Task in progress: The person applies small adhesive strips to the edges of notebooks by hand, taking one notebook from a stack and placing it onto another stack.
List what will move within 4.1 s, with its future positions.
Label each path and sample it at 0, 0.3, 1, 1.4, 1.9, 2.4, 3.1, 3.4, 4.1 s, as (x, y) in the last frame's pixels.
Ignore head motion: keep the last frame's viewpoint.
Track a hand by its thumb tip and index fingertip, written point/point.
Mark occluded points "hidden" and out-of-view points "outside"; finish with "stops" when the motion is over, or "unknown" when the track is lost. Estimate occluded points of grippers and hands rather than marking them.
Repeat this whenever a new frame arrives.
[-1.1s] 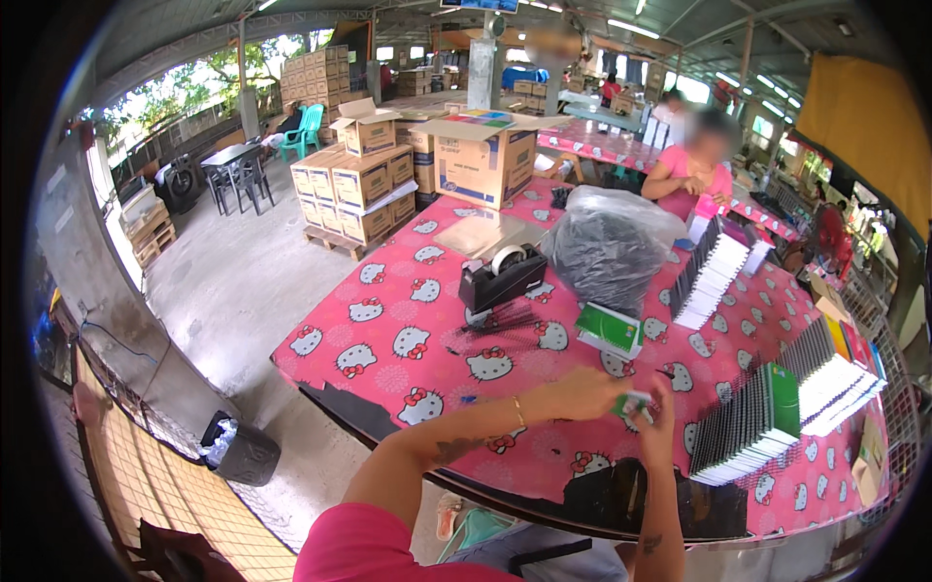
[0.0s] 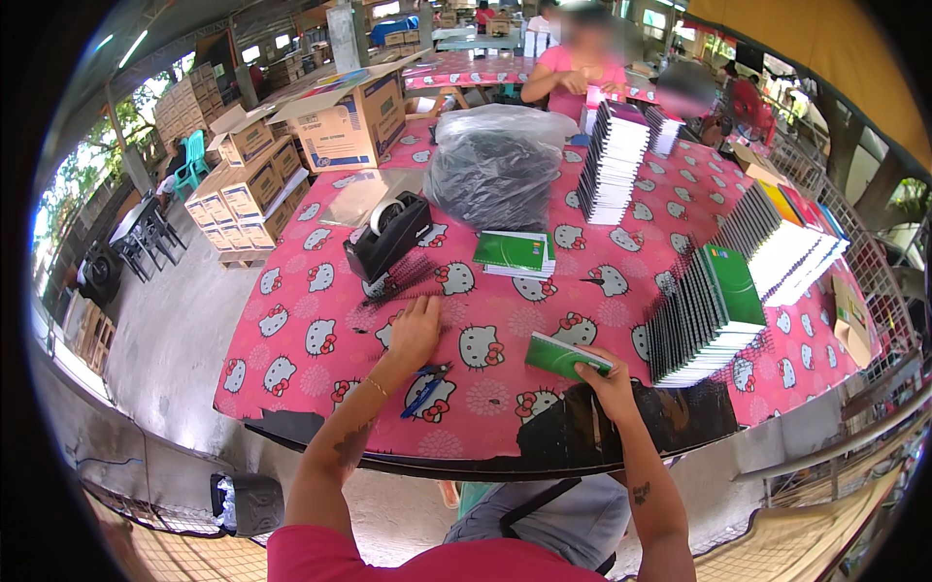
green notebook: (566, 358) (566, 358) (567, 365) (561, 380) (573, 372) (572, 384) (566, 384) (559, 388) (546, 359)
black spiral binding coil: hidden (416, 323) (510, 331) (509, 345) (532, 333) hidden hidden hidden (517, 326)
left hand: (443, 320)/(435, 312) (438, 345)/(434, 335) (523, 342)/(529, 327) (536, 363)/(536, 344) (560, 391)/(550, 330) (576, 395)/(562, 325) (573, 406)/(576, 364) (563, 389)/(563, 371) (582, 409)/(582, 350)
right hand: (577, 367)/(576, 350) (577, 366)/(575, 351) (579, 372)/(574, 357) (575, 385)/(570, 369) (574, 378)/(573, 361) (569, 389)/(566, 371) (560, 394)/(556, 377) (555, 392)/(551, 383) (560, 380)/(556, 366)

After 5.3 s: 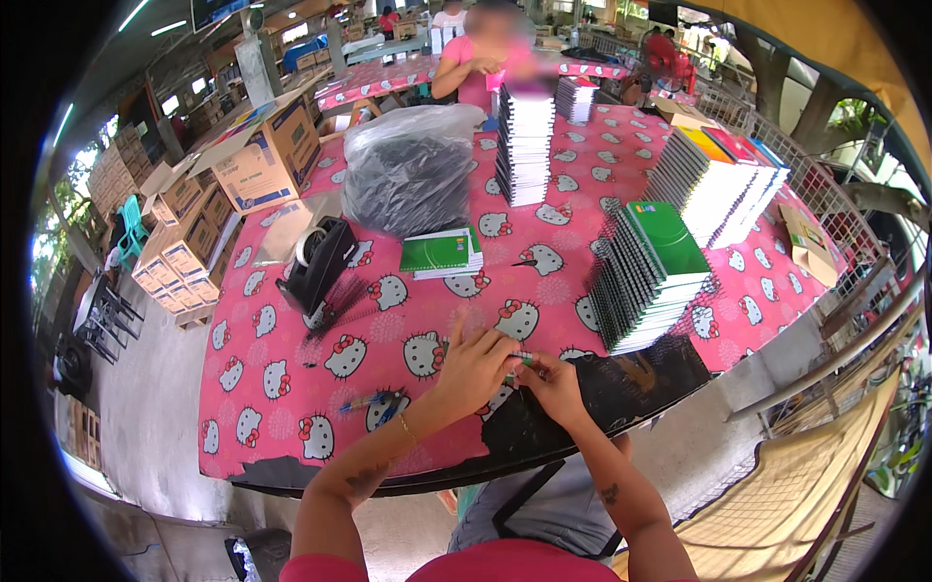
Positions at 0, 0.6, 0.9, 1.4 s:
green notebook: (515, 365) (513, 373) (517, 388) (517, 379)
left hand: (514, 363)/(512, 345) (511, 366)/(509, 354) (510, 380)/(511, 367) (509, 374)/(508, 362)
right hand: (518, 370)/(515, 364) (530, 366)/(531, 359) stops

